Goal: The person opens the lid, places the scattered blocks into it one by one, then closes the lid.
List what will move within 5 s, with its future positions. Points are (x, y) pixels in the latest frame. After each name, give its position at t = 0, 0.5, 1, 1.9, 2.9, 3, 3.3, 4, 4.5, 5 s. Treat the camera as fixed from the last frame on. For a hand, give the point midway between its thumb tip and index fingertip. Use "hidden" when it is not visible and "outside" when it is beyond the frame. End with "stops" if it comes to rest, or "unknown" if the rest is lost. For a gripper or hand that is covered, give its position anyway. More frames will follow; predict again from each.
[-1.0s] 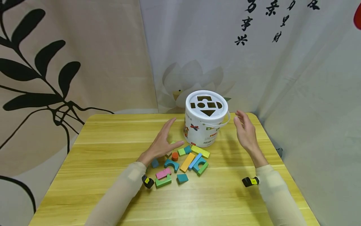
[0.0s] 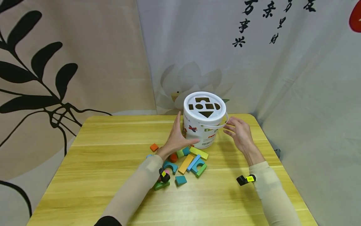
white toy bucket with handle: (201, 129) (202, 128) (202, 128) (201, 127) (201, 127) (201, 128) (200, 127) (182, 123) (159, 125) (131, 133)
white shape-sorter lid: (205, 107) (205, 107) (205, 107) (205, 107) (203, 106) (203, 106) (202, 105) (183, 100) (158, 100) (128, 109)
left hand: (187, 125) (190, 123) (189, 123) (189, 122) (190, 122) (190, 122) (189, 122) (171, 119) (147, 121) (120, 133)
right hand: (227, 118) (225, 119) (226, 111) (214, 98) (200, 94) (199, 94) (198, 96) (181, 95) (153, 96) (121, 106)

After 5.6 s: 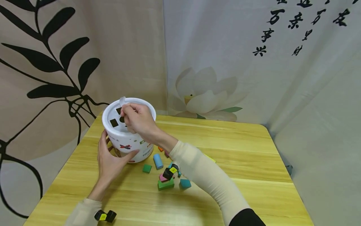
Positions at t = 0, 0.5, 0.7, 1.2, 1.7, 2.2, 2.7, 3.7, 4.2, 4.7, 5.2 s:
right hand: (121, 112) (118, 113) (117, 113) (124, 111) (139, 109) (152, 110) (157, 123) (156, 116) (135, 127) (130, 135) (129, 136)

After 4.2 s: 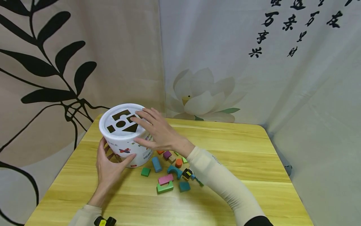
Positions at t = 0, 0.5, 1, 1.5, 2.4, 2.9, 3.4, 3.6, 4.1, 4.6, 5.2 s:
white shape-sorter lid: (125, 121) (125, 121) (125, 122) (125, 122) (124, 115) (134, 101) (169, 100) (180, 104) (207, 116) (230, 126) (253, 135)
left hand: (118, 146) (118, 145) (118, 146) (118, 146) (118, 147) (118, 146) (113, 145) (110, 141) (124, 139) (126, 142) (122, 145)
right hand: (132, 130) (127, 138) (127, 140) (123, 140) (124, 134) (136, 117) (169, 113) (180, 117) (204, 129) (224, 138) (243, 143)

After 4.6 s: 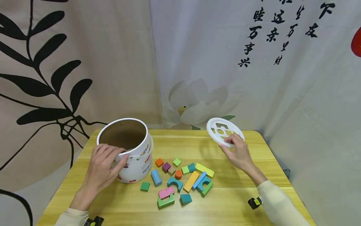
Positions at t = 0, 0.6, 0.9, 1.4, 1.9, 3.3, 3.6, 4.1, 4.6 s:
white shape-sorter lid: (225, 132) (248, 140) (251, 144) (249, 144) (247, 144) stops
long yellow block: (205, 169) (205, 169) (205, 169) (205, 169) (205, 169) (205, 169) (204, 168) (205, 169) (211, 160)
right hand: (220, 145) (240, 148) (243, 150) (241, 151) (238, 153) (206, 169) (204, 171) (203, 171) (209, 162)

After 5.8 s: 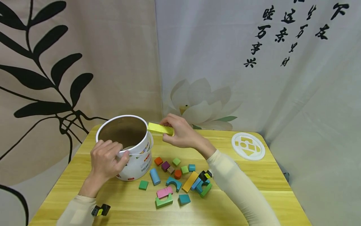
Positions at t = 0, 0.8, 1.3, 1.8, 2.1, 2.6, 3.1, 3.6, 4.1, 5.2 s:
long yellow block: (161, 129) (127, 126) hidden hidden hidden hidden hidden hidden hidden hidden
green notched block: (206, 191) (206, 191) (206, 191) (206, 191) (206, 191) (206, 191) (206, 191) (206, 191) (208, 188) (215, 182)
right hand: (161, 131) (128, 127) (125, 129) (124, 126) (132, 126) (162, 136) (189, 157) (201, 178) (204, 191) (208, 185)

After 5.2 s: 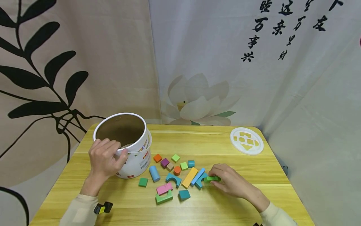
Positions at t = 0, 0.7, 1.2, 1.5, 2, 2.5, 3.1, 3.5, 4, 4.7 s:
green notched block: (212, 179) (197, 148) (180, 133) (167, 130) (147, 125) (128, 124) hidden hidden hidden hidden
right hand: (207, 181) (193, 149) (176, 135) (163, 131) (142, 127) (124, 125) (118, 125) (118, 124) (136, 129) (180, 156)

